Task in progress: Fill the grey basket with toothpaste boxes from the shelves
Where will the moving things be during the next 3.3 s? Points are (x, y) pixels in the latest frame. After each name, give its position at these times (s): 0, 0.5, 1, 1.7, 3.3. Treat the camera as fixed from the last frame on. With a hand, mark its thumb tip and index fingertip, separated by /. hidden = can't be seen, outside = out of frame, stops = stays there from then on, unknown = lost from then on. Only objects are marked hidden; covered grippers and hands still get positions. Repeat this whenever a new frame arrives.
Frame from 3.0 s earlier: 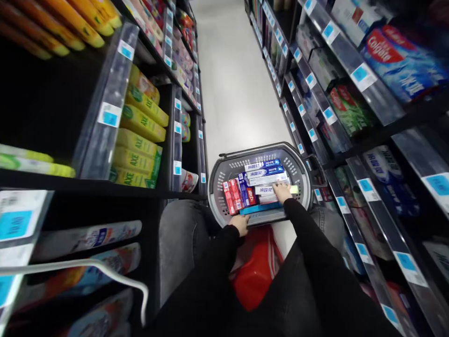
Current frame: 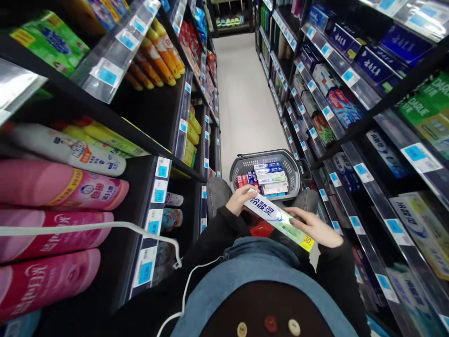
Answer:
white and green toothpaste box: (279, 220) (277, 208) (273, 195) (271, 186) (276, 177)
left hand: (259, 193)/(257, 192) (249, 185)/(251, 185) (228, 188)/(216, 184) (221, 186)/(205, 183) (223, 183)/(206, 181)
right hand: (290, 221)/(282, 210) (303, 217)/(298, 209) (283, 200)/(277, 194) (275, 183)/(273, 184) (270, 187)/(270, 187)

